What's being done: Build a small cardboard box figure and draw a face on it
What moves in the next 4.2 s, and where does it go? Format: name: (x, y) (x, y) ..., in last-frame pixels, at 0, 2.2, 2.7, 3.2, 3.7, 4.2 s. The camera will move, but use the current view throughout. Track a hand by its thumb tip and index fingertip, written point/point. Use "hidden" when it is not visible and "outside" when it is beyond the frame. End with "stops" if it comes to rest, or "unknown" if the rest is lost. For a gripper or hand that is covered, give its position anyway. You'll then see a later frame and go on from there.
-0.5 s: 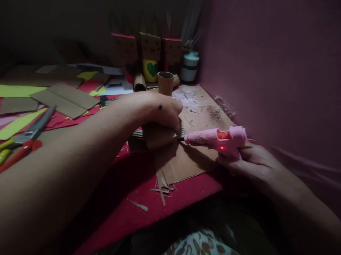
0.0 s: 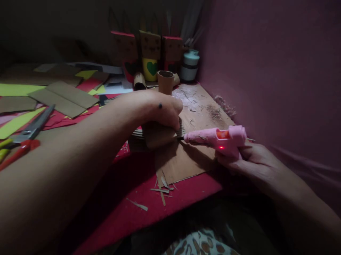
pink hot glue gun: (221, 140) (232, 137) (238, 129) (226, 125) (239, 134) (239, 134)
left hand: (175, 129)/(173, 119) (173, 128)/(172, 119) (175, 126)/(173, 118) (181, 122)/(170, 108) (154, 151)/(166, 113) (157, 147)/(166, 126)
right hand: (216, 154)/(199, 145) (228, 155)/(209, 141) (242, 139)/(239, 130) (231, 137)/(221, 127) (197, 128)/(184, 116) (198, 143)/(193, 118)

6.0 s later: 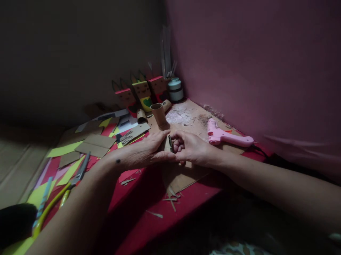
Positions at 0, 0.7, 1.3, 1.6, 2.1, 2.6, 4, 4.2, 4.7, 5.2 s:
left hand: (176, 154)/(170, 132) (174, 156)/(173, 133) (177, 157)/(176, 133) (177, 157)/(176, 129) (174, 161)/(173, 125) (174, 150)/(175, 129) (172, 149)/(168, 127) stops
right hand: (167, 160)/(169, 147) (172, 154)/(168, 145) (167, 140)/(166, 141) (162, 139)/(164, 141) (164, 142)/(161, 139) (165, 142)/(164, 141) (164, 154)/(158, 144) (165, 153)/(157, 142) (170, 156)/(158, 145) (165, 163)/(157, 145)

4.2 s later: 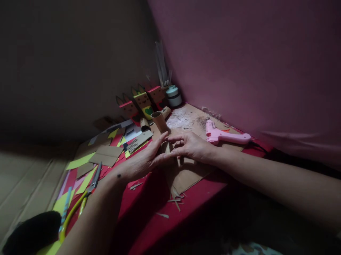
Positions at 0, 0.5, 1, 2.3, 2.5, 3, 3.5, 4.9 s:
small folded cardboard box with corrugated flap: (167, 149) (168, 149) (168, 150) (169, 156) (168, 155) (163, 145) (169, 150) (168, 149)
left hand: (173, 153)/(168, 132) (172, 154)/(169, 133) (172, 154)/(168, 132) (153, 166)/(157, 132) (164, 168)/(167, 134) (168, 149)/(164, 139) (170, 145)/(161, 137) (172, 158)/(168, 137)
right hand: (166, 157)/(159, 147) (172, 160)/(160, 150) (168, 166)/(160, 150) (173, 145)/(165, 139) (171, 142)/(166, 139) (164, 141)/(162, 132) (170, 146)/(166, 132) (174, 147)/(164, 139)

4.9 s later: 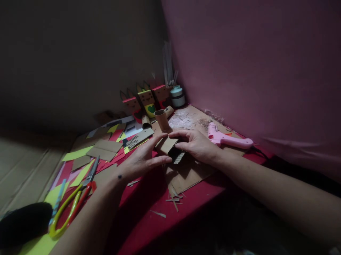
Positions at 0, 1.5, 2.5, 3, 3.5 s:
left hand: (173, 157)/(170, 136) (172, 160)/(174, 138) (171, 164)/(171, 145) (171, 164)/(171, 139) (174, 162)/(178, 141)
right hand: (176, 146)/(166, 138) (185, 162)/(184, 162) (223, 158)/(213, 155) (196, 171)/(186, 154) (191, 170)/(185, 155)

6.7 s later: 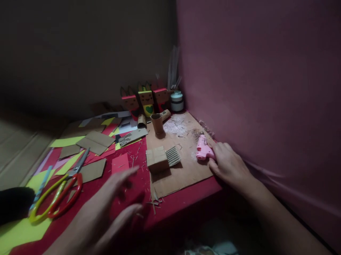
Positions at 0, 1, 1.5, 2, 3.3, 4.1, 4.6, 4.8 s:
pink hot glue gun: (205, 150) (193, 145) (193, 146) (203, 149) (187, 150) (186, 152) (187, 152) (188, 151)
small folded cardboard box with corrugated flap: (160, 159) (164, 154) (160, 163) (159, 163) (156, 164) stops
right hand: (212, 156)/(207, 143) (185, 149)/(184, 147) (187, 152)/(186, 148) (196, 156)/(188, 144) (185, 158)/(176, 152) (184, 157)/(176, 158) (185, 157)/(177, 154) (186, 157)/(176, 150)

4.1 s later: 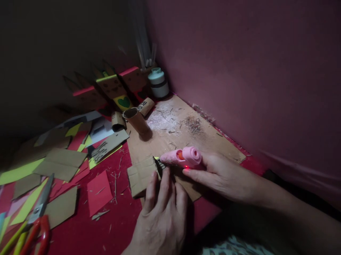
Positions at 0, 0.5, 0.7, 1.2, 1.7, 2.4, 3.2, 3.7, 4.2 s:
pink hot glue gun: (182, 158) (184, 157) (185, 157) (189, 156) (193, 154) (198, 154) (200, 154) (201, 155) (202, 159)
right hand: (181, 171)/(170, 171) (182, 170)/(170, 166) (183, 170)/(167, 161) (186, 169)/(168, 154) (190, 168)/(172, 155) (192, 168)/(179, 148) (191, 167)/(181, 151) (194, 166)/(182, 151) (195, 170)/(182, 155)

